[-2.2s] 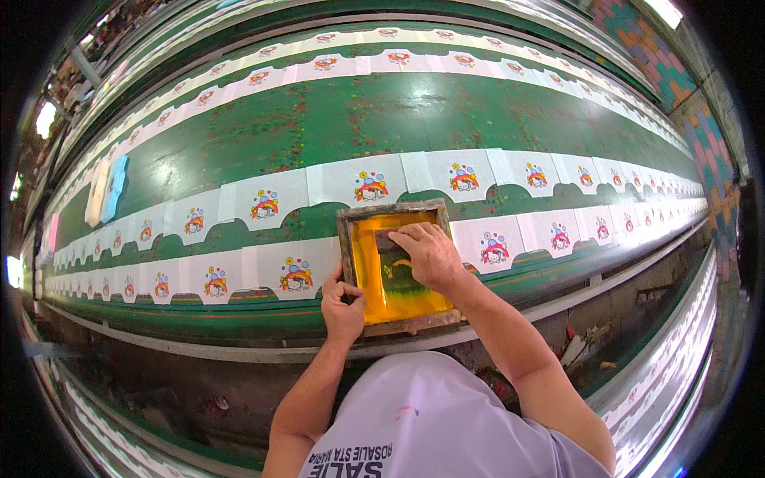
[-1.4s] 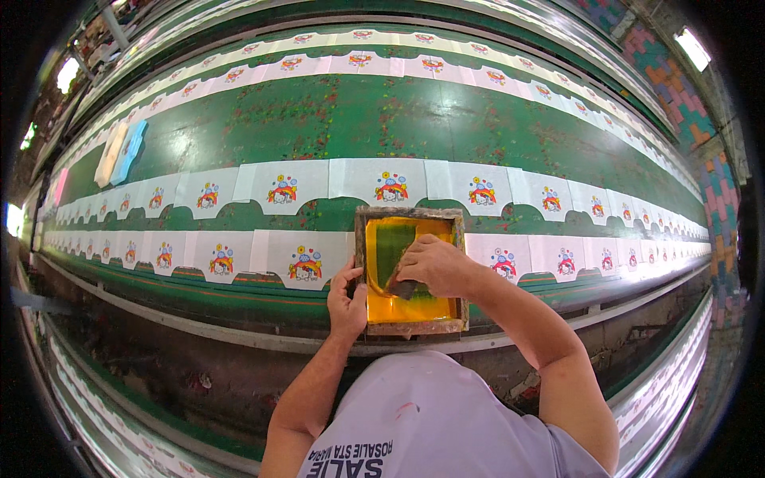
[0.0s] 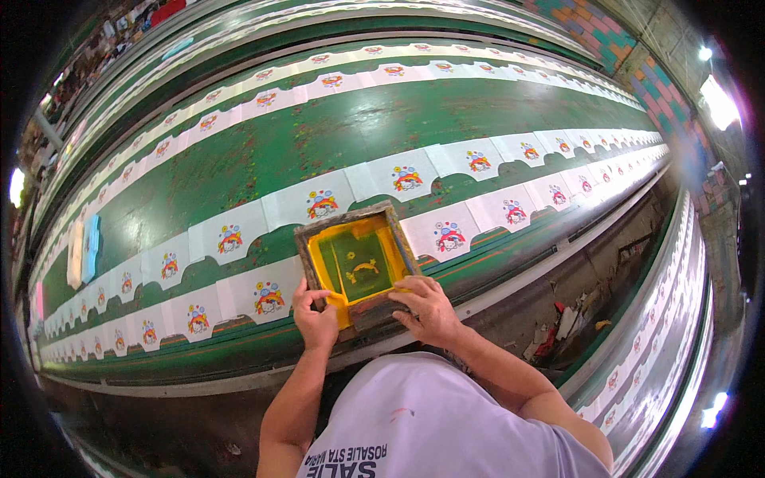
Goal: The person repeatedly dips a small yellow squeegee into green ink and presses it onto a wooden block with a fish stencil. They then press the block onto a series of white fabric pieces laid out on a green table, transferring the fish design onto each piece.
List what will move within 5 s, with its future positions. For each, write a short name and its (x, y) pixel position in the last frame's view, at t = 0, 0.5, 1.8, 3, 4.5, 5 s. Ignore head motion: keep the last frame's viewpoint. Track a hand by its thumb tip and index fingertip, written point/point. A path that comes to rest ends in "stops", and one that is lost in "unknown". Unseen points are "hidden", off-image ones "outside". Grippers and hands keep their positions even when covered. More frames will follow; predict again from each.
wooden printing screen with yellow ink: (360, 266) (422, 246) (437, 244) (443, 242) (506, 216) (494, 220)
small brown squeegee: (377, 310) (443, 286) (467, 275) (462, 270) (531, 243) (523, 243)
left hand: (327, 304)/(324, 296) (387, 281)/(386, 276) (407, 278)/(405, 275) (417, 275)/(416, 273) (467, 249)/(468, 246) (473, 249)/(472, 249)
right hand: (400, 315)/(393, 295) (473, 279)/(475, 261) (475, 285)/(460, 271) (472, 284)/(457, 268) (545, 252)/(545, 237) (527, 253)/(517, 238)

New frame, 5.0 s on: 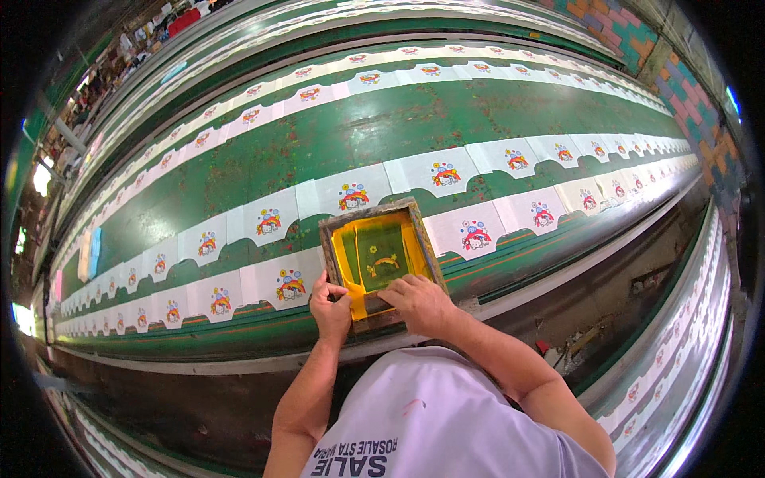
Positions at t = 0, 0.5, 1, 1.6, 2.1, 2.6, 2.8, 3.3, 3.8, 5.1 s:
wooden printing screen with yellow ink: (382, 264) (385, 266) (386, 271) (389, 268) (408, 252) (456, 241) (458, 241) (450, 246) (457, 245) (473, 239)
small brown squeegee: (391, 301) (392, 292) (379, 227) (390, 305) (430, 297) (487, 276) (492, 274) (491, 272) stops
left hand: (346, 296)/(343, 296) (350, 297)/(348, 297) (351, 296)/(350, 297) (351, 296)/(349, 295) (372, 286)/(370, 285) (422, 273)/(421, 270) (422, 274)/(421, 271) (421, 276)/(418, 275) (429, 275)/(428, 275) (540, 273)/(531, 222)
right hand: (396, 314)/(381, 295) (406, 304)/(387, 289) (391, 239)/(374, 224) (403, 319)/(387, 301) (461, 290)/(464, 270) (513, 275)/(514, 257) (516, 273)/(517, 255) (490, 290)/(476, 273) (496, 283)/(481, 268) (490, 293)/(479, 275)

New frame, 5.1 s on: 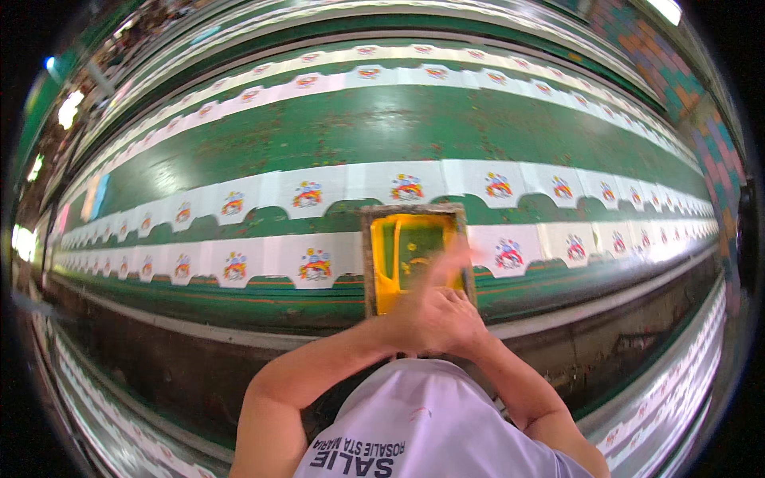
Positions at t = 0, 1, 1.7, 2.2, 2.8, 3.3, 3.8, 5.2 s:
wooden printing screen with yellow ink: (416, 263) (416, 263) (417, 267) (414, 263) (486, 253) (488, 255) (477, 257) (491, 265)
small brown squeegee: (428, 306) (428, 307) (428, 307) (426, 308) (507, 295) (519, 294) (518, 295) (513, 299)
left hand: (463, 327)/(467, 267) (621, 455)/(607, 449) (366, 280)/(363, 255) (373, 288)/(371, 266) (450, 278)/(452, 270) (453, 284)/(453, 276) (449, 287)/(447, 282) (462, 287)/(462, 289)
right hand: (419, 326)/(412, 304) (294, 439)/(286, 432) (448, 340)/(445, 327) (439, 329)/(434, 310) (518, 310)/(513, 294) (523, 307)/(517, 292) (521, 310)/(511, 289) (514, 320)/(509, 299)

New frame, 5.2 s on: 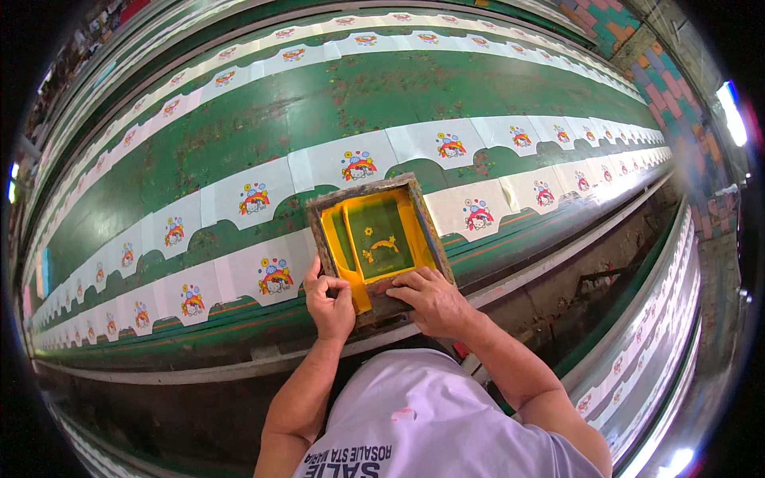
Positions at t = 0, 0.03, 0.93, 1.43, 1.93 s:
wooden printing screen with yellow ink: (379, 250) (379, 249) (451, 215) (469, 212) (454, 214)
small brown squeegee: (393, 293) (393, 293) (472, 258) (494, 251) (489, 249)
left hand: (343, 285)/(341, 288) (342, 283)/(340, 286) (412, 253)/(414, 251) (424, 250)/(423, 247) (423, 256)/(421, 252)
right hand: (406, 314)/(392, 293) (406, 313)/(393, 292) (499, 264)/(504, 244) (508, 269)/(507, 252) (495, 263)/(485, 245)

